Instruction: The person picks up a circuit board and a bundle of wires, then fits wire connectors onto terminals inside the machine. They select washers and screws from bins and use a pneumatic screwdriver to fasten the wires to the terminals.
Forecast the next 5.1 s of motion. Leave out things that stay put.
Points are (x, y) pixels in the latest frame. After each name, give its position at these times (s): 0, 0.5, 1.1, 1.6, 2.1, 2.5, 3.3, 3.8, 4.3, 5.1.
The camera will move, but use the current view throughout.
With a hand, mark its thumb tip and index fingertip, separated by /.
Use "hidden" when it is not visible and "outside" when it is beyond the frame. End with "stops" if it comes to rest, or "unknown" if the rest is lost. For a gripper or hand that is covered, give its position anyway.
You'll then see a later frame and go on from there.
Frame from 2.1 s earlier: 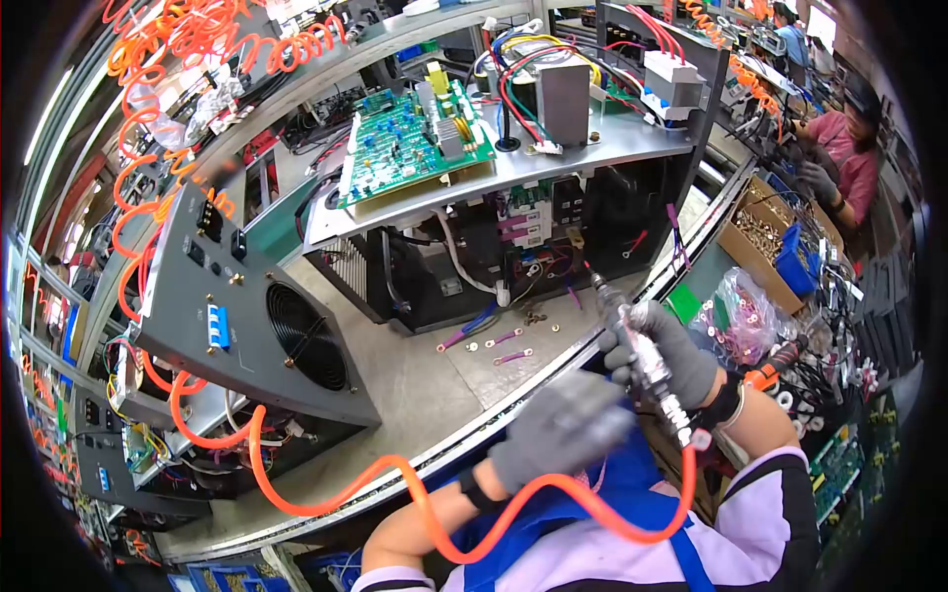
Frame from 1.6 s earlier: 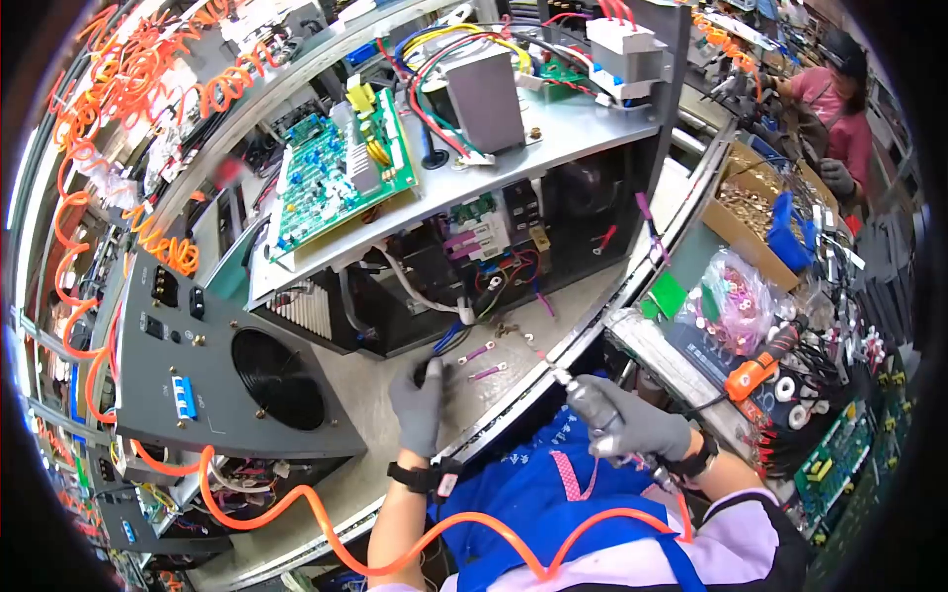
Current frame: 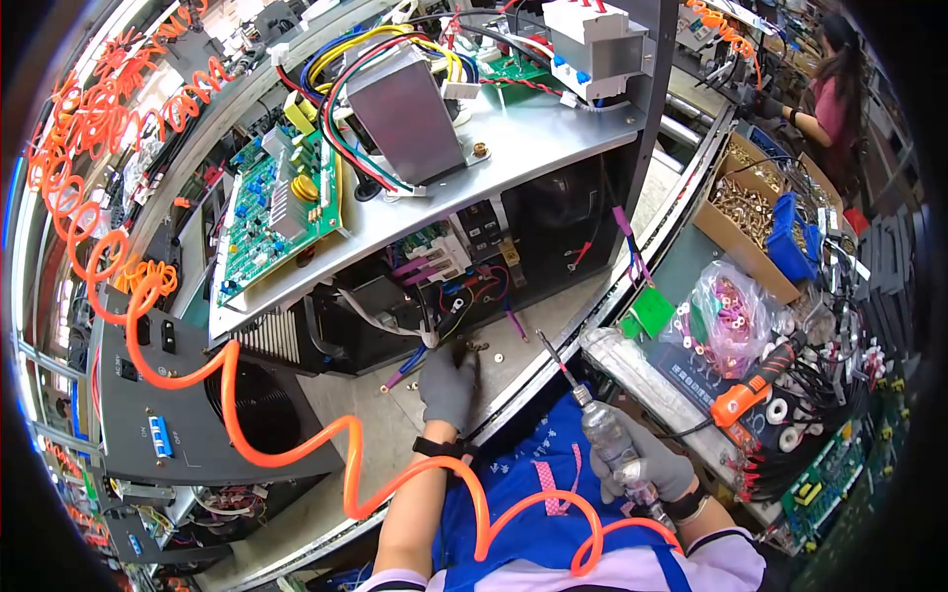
silver pneumatic screwdriver: (610, 440) (576, 451) (598, 447) (682, 418) (706, 426) (701, 436) (673, 440) (672, 440) (671, 434) (683, 418)
black cable with red wire ends: (584, 252) (584, 252) (584, 252) (584, 252) (614, 282) (625, 279) (599, 275) (589, 275) (592, 278) (607, 282)
small brass screw with washer: hidden (466, 365) (521, 362) (638, 290) (659, 305) (657, 308) (610, 328) (614, 325) (613, 320) (641, 303)
left hand: (471, 354)/(461, 347) (462, 365)/(466, 356) (508, 346)/(523, 350) (594, 269)/(571, 240) (624, 306)/(634, 295) (639, 306)/(643, 301) (612, 299)/(606, 298) (604, 301)/(596, 303) (608, 303)/(597, 307) (613, 276)/(615, 276)
right hand: (625, 481)/(589, 418) (576, 497)/(559, 427) (603, 495)/(577, 425) (682, 473)/(666, 388) (703, 477)/(691, 393) (696, 485)/(688, 404) (675, 486)/(654, 418) (669, 483)/(651, 414) (671, 474)/(651, 407) (679, 465)/(669, 387)

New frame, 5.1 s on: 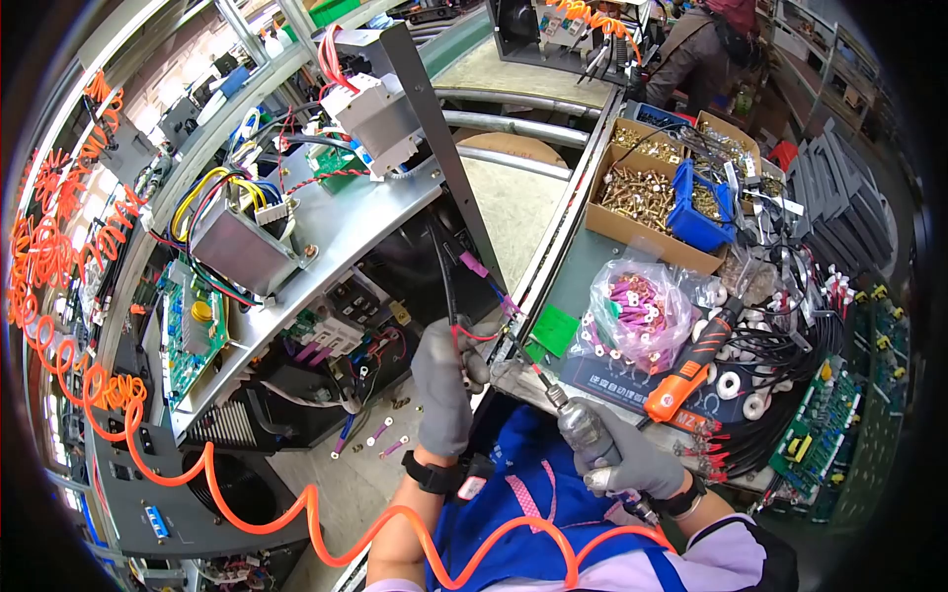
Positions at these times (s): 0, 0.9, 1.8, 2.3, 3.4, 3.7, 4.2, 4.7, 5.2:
silver pneumatic screwdriver: (587, 435) (620, 407) (619, 417) (605, 426) (549, 426) (472, 428) (442, 414) (422, 414) (421, 414)
black cable with red wire ends: (458, 330) (514, 297) (510, 303) (501, 308) (472, 326) (419, 316) (406, 303) (405, 293) (404, 289)
black cable with purple sleeve: (474, 265) (437, 280) (423, 295) (430, 287) (442, 270) (430, 273) (420, 272) (410, 267) (412, 265)
small brass screw with washer: (511, 336) (549, 265) (549, 273) (521, 286) (438, 303) (379, 322) hidden hidden hidden
left hand: (455, 326)/(470, 320) (452, 313)/(456, 304) (430, 356)/(445, 337) (447, 329)/(448, 314) (459, 304)/(450, 290) (402, 303)/(402, 294) (379, 304)/(382, 294) (365, 294)/(392, 301) (373, 289)/(399, 286)
right hand: (589, 483)/(569, 406) (623, 464)/(605, 369) (623, 472)/(604, 377) (609, 481)/(587, 384) (561, 469)/(522, 400) (462, 463)/(449, 399) (421, 444)/(421, 390) (416, 448)/(414, 398) (408, 441)/(405, 397)

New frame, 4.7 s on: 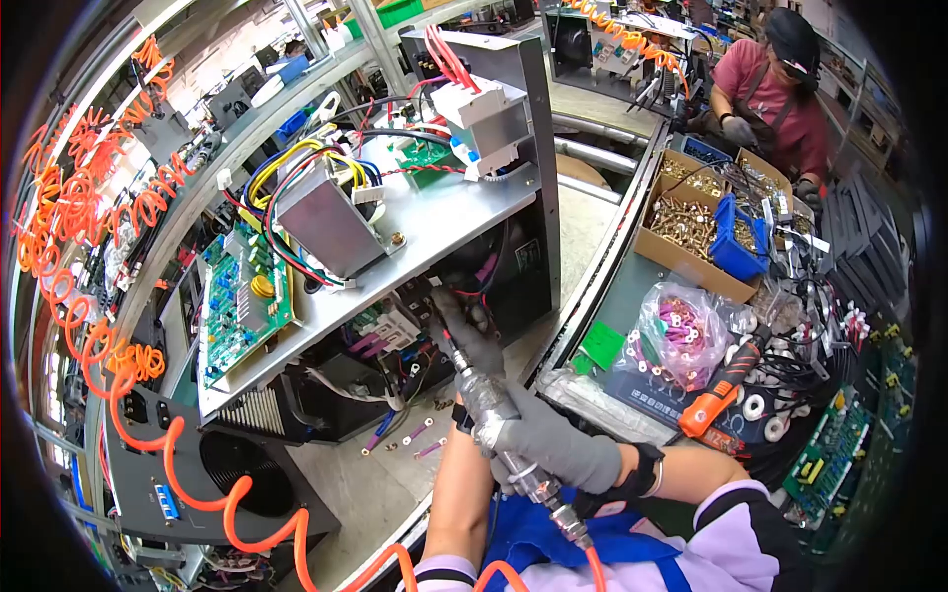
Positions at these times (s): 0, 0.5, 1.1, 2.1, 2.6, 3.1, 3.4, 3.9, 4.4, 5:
silver pneumatic screwdriver: (492, 410) (490, 410) (607, 426) (581, 481) (570, 482) (579, 482) (606, 468) (609, 466) (571, 448) (561, 436)
small brass screw with washer: hidden hidden hidden hidden (476, 411) (494, 413) (516, 369) (517, 367) (471, 354) (467, 342)
left hand: (438, 289)/(462, 300) (447, 285)/(470, 286) (470, 332)/(484, 341) (447, 401)/(439, 398) (462, 404)/(478, 408) (482, 401)/(496, 400) (466, 325)/(472, 312) (484, 338)/(476, 330) (447, 340)/(460, 328) (458, 350)/(453, 321)
right hand: (488, 442)/(480, 395) (479, 435)/(471, 394) (637, 441)/(580, 418) (589, 511)/(562, 470) (577, 513)/(548, 465) (598, 510)/(558, 475) (626, 506)/(583, 459) (627, 503)/(585, 454) (589, 486)/(545, 435) (571, 468)/(541, 426)

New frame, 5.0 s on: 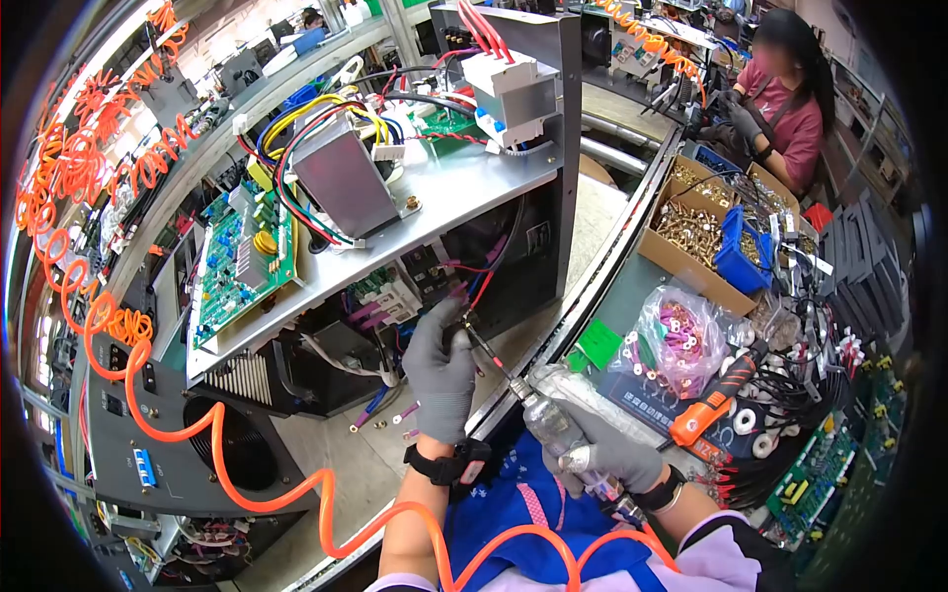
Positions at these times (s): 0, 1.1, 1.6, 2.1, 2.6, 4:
silver pneumatic screwdriver: (555, 429) (534, 412) (523, 408) (515, 403) (497, 402) (535, 356)
black cable with red wire ends: (484, 278) (479, 275) (478, 275) (480, 271) (480, 270) (504, 236)
black cable with purple sleeve: (496, 249) (495, 248) (495, 249) (495, 247) (496, 246) (525, 211)
small brass screw with washer: (467, 324) (443, 300) (436, 296) (436, 289) hidden hidden
left hand: (456, 332)/(454, 301) (426, 309)/(430, 294) (435, 303)/(452, 291) (451, 282)/(460, 284) (448, 274)/(458, 281) (492, 257)/(496, 244)
right hand: (564, 463)/(535, 418) (531, 438)/(511, 399) (525, 429)/(506, 406) (515, 419)/(494, 391) (495, 409)/(474, 392) (531, 377)/(516, 335)

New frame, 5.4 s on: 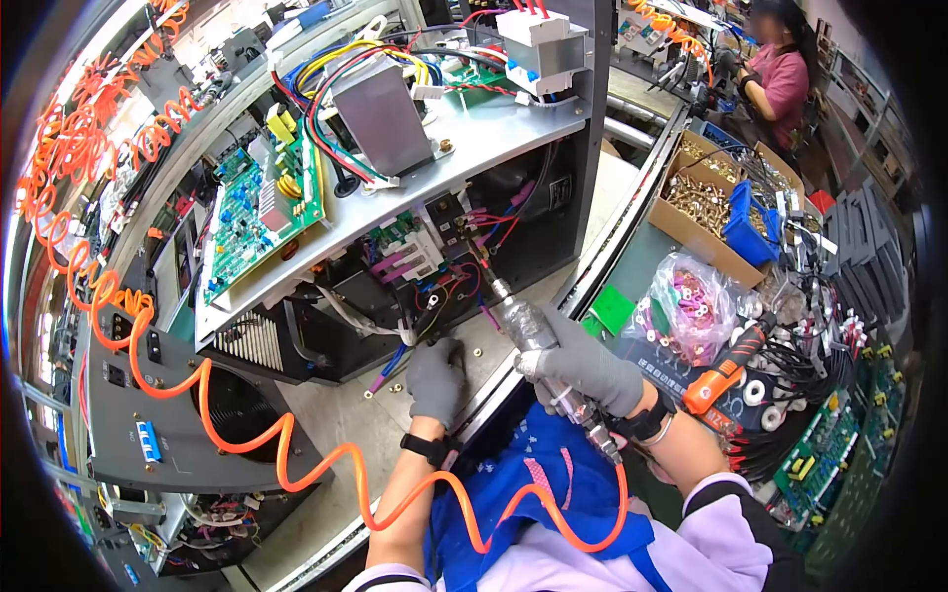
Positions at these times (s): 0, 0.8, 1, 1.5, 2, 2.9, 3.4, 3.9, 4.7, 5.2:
silver pneumatic screwdriver: (535, 337) (550, 423) (579, 437) (592, 419) (608, 402) (586, 391) (569, 385) (589, 367) (592, 364) (596, 362)
black cable with red wire ends: (507, 221) (507, 221) (507, 221) (507, 221) (507, 221) (497, 239) (493, 233) stops
black cable with purple sleeve: (523, 194) (523, 194) (523, 194) (523, 194) (523, 194) (523, 194) (523, 194) (507, 211) stops
small brass screw with washer: hidden hidden (479, 340) (501, 337) (517, 299) (493, 288) (475, 276) (499, 248) stops
left hand: (456, 354)/(457, 348) (437, 345)/(452, 339) (455, 327)/(477, 332) (493, 323)/(501, 332) (498, 291)/(499, 290) (473, 286)/(492, 284) (464, 279)/(473, 270) (467, 268)/(476, 259) (491, 253)/(484, 249) (506, 258)/(493, 254)
right hand: (519, 366)/(518, 328) (544, 448)/(521, 402) (582, 467)/(556, 425) (596, 447)/(566, 404) (609, 432)/(582, 386) (589, 418)/(559, 371) (575, 418)/(548, 379) (603, 407)/(567, 344) (603, 407)/(569, 347) (609, 403)/(573, 337)

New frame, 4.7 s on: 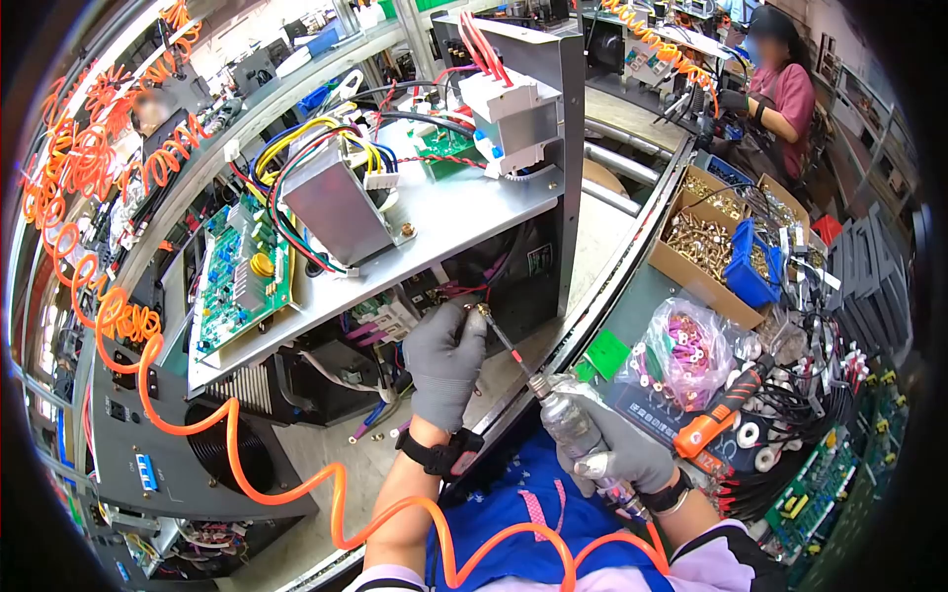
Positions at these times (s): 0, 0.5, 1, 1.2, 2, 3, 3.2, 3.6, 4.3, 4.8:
silver pneumatic screwdriver: (573, 429) (577, 427) (538, 440) (519, 431) (501, 421) (531, 485) (523, 494) (526, 481) stops
small brass screw with washer: (483, 309) (487, 311) (455, 324) (438, 311) hidden hidden hidden hidden hidden hidden
left hand: (476, 314)/(470, 309) (492, 319)/(479, 314) (472, 317)/(476, 309) (460, 312)/(466, 303) (464, 310)/(468, 295) (452, 503)/(415, 471) (450, 507)/(405, 478) (454, 486)/(424, 463) (457, 401)/(415, 364) (434, 427)/(434, 407)
right hand: (581, 473)/(552, 410) (585, 471)/(558, 397) (542, 460)/(519, 438) (515, 440)/(502, 436) (498, 426)/(476, 411) (526, 497)/(509, 476) (518, 513)/(509, 478) (518, 510)/(517, 462) stops

